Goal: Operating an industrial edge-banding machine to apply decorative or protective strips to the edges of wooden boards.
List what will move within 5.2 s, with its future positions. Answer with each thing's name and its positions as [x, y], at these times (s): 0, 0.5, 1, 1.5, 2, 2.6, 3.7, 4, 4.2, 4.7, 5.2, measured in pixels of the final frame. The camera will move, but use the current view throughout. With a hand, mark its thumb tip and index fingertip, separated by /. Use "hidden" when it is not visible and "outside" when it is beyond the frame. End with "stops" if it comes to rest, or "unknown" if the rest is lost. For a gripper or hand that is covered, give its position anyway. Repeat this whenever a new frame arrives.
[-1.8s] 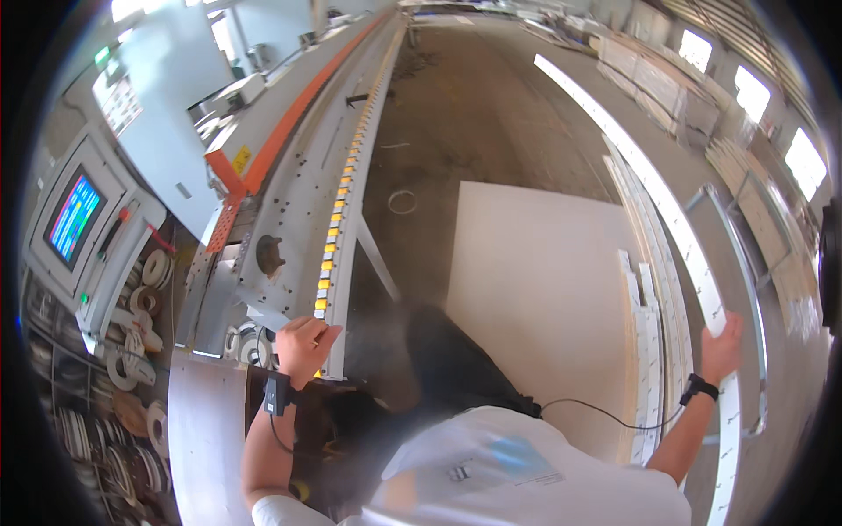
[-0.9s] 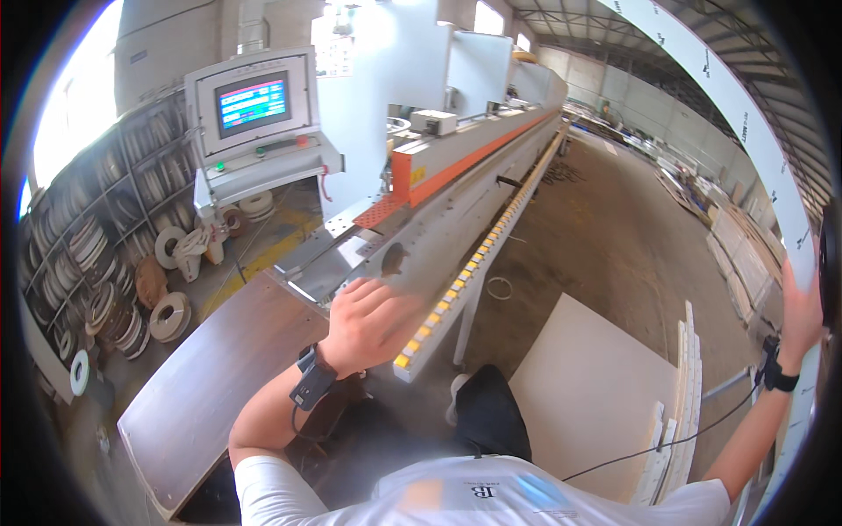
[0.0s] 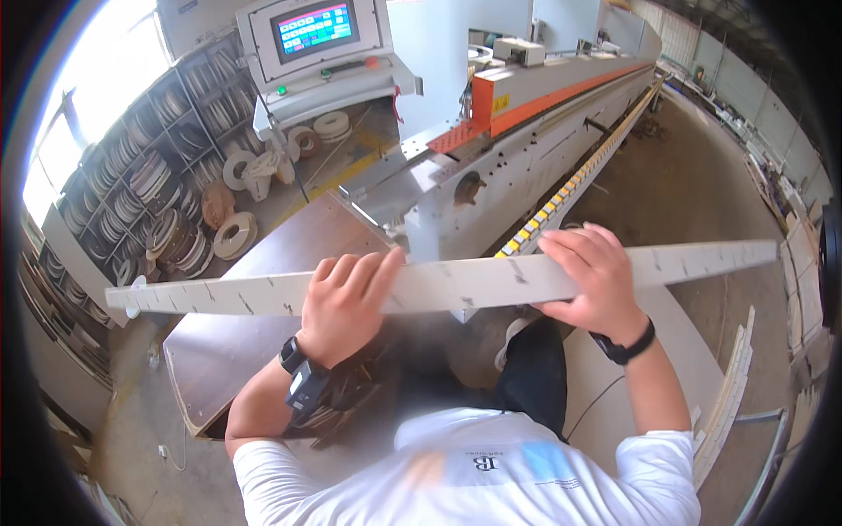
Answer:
long narrow white board: [454, 284] [405, 266] [391, 260] [392, 249] [314, 268] [304, 246] [356, 202] [351, 202] [335, 215] [299, 246] [321, 228]
left hand: [377, 290]/[397, 250] [339, 317]/[331, 274] [403, 277]/[395, 243] [404, 259]/[404, 237] [268, 316]/[263, 291] [377, 206]/[371, 206] [414, 172]/[404, 169] [384, 194]/[375, 185] [332, 227]/[325, 216] [260, 285]/[254, 281] [304, 250]/[297, 248]
right hand: [545, 289]/[547, 243] [465, 253]/[460, 224] [502, 294]/[506, 288] [517, 335]/[523, 339] [513, 335]/[518, 340] [520, 338]/[525, 344] [523, 333]/[527, 341] [528, 328]/[531, 338] [528, 329]/[530, 338] [524, 331]/[529, 341] [522, 332]/[527, 343]

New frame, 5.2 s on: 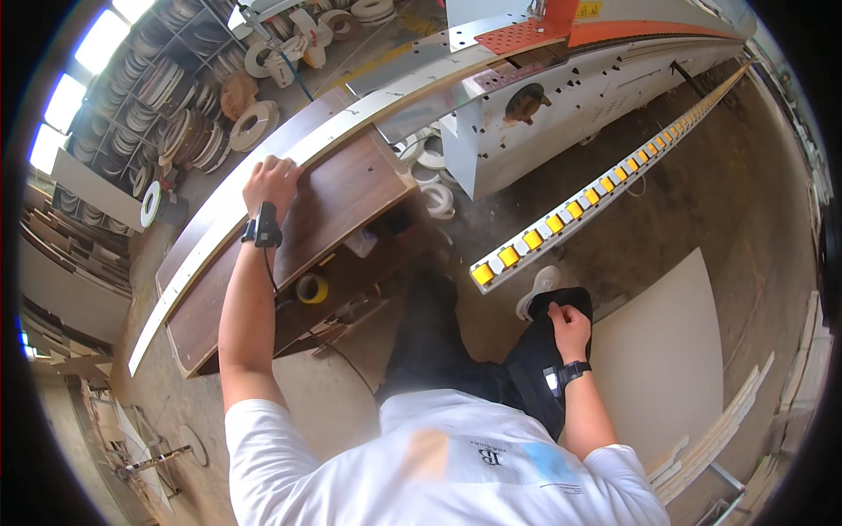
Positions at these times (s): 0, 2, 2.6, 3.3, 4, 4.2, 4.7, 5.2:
long narrow white board: [322, 137] [386, 97] [435, 74] [472, 58] [472, 59] [479, 60] [477, 61] [496, 54]
left hand: [298, 166]/[290, 163] [266, 190]/[262, 186] [335, 136]/[327, 136] [326, 141]/[325, 134] [318, 146]/[317, 139] [343, 129]/[341, 123] [405, 96]/[401, 91] [447, 93]/[449, 77]

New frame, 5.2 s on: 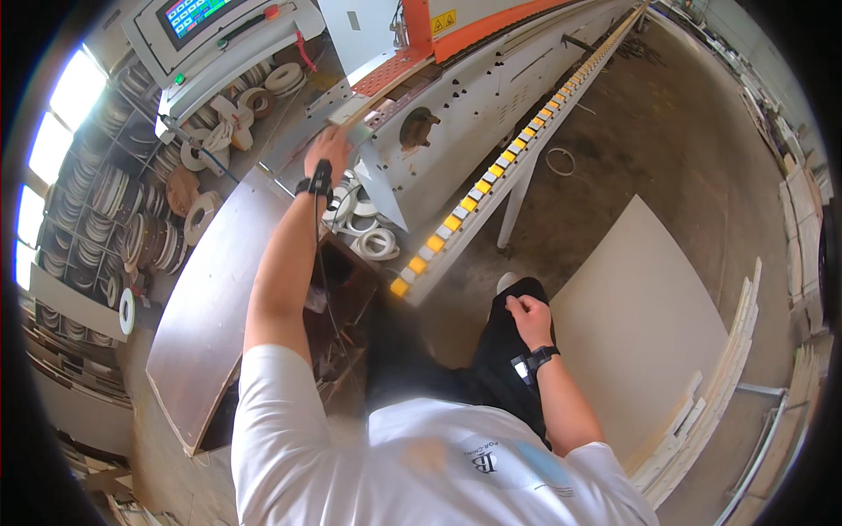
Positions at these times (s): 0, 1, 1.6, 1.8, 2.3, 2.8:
left hand: [343, 144]/[341, 129] [346, 266]/[340, 260] [353, 268]/[347, 265] [347, 264]/[340, 262] [395, 323]/[377, 303] [427, 345]/[420, 322]
right hand: [507, 295]/[511, 305] [511, 301]/[514, 309] [505, 303]/[510, 310] [504, 302]/[509, 310] [507, 295]/[509, 303] [520, 307]/[536, 284]

